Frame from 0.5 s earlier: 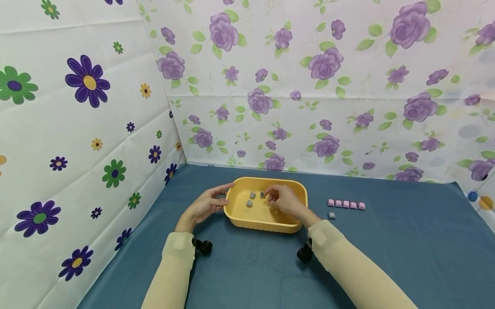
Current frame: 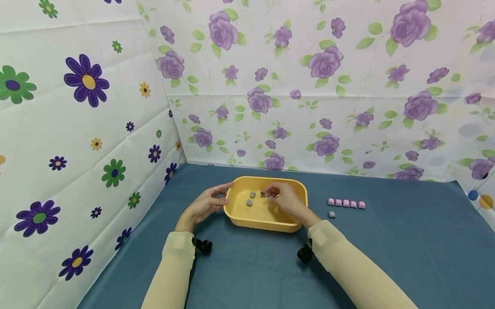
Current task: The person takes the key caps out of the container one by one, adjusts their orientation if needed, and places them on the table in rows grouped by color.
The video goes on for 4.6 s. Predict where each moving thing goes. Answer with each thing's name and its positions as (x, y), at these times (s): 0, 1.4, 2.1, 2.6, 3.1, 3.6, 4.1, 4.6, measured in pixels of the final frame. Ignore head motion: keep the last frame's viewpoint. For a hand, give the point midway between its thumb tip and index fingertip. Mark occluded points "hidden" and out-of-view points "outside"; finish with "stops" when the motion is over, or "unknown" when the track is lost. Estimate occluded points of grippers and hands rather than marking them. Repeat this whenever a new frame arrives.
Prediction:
gray key cap: (271, 199) (273, 189) (280, 185) (294, 180) (310, 181) (323, 185) (337, 196) (341, 206)
right hand: (265, 195) (265, 187) (273, 182) (286, 177) (301, 178) (315, 181) (327, 192) (331, 202)

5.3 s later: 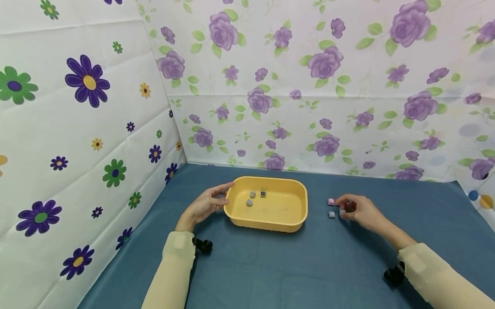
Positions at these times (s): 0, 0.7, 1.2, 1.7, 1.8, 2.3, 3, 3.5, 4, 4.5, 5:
right hand: (332, 207) (330, 211) (331, 203) (321, 186) (319, 185) (304, 182) (281, 184) (273, 182) (266, 183) (257, 186) (254, 188)

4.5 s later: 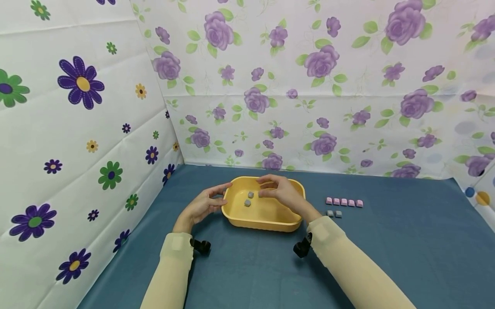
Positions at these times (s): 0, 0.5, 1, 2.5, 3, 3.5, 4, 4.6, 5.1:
right hand: (254, 186) (252, 188) (247, 191) (240, 199) (241, 202) stops

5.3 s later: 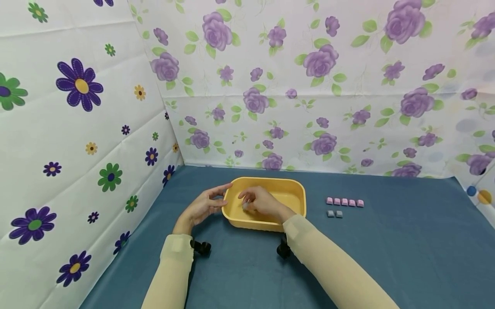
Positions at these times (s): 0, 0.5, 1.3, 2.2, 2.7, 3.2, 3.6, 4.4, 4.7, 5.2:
gray key cap: (245, 206) (245, 198) (251, 195) (275, 181) (292, 180) (310, 183) (324, 188) (343, 201) (346, 205) (347, 210)
right hand: (239, 201) (239, 193) (249, 186) (269, 176) (286, 176) (303, 179) (316, 184) (335, 195) (339, 199) (339, 204)

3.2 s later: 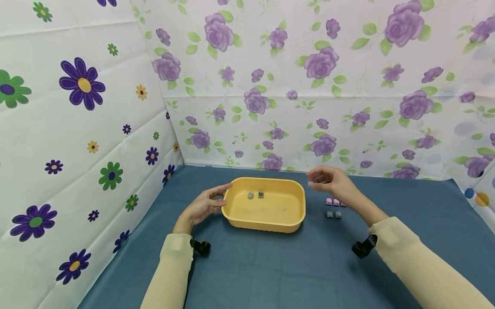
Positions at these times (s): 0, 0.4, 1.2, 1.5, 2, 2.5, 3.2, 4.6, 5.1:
gray key cap: (310, 184) (323, 189) (343, 201) (346, 206) (346, 211) (346, 214) stops
right hand: (303, 179) (315, 185) (335, 196) (338, 200) (338, 205) (337, 208) (337, 209) (302, 180) (286, 180)

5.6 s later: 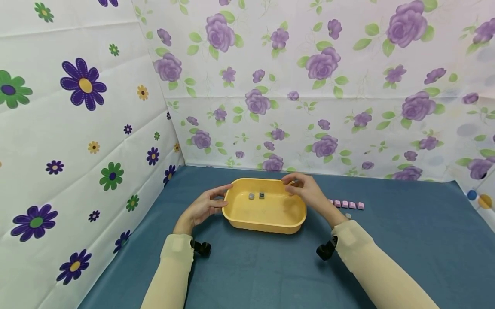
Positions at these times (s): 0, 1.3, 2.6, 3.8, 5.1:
gray key cap: (261, 196) (261, 196) (260, 199) (252, 203) (261, 206)
right hand: (280, 183) (262, 184) (257, 195) (254, 197) (253, 205)

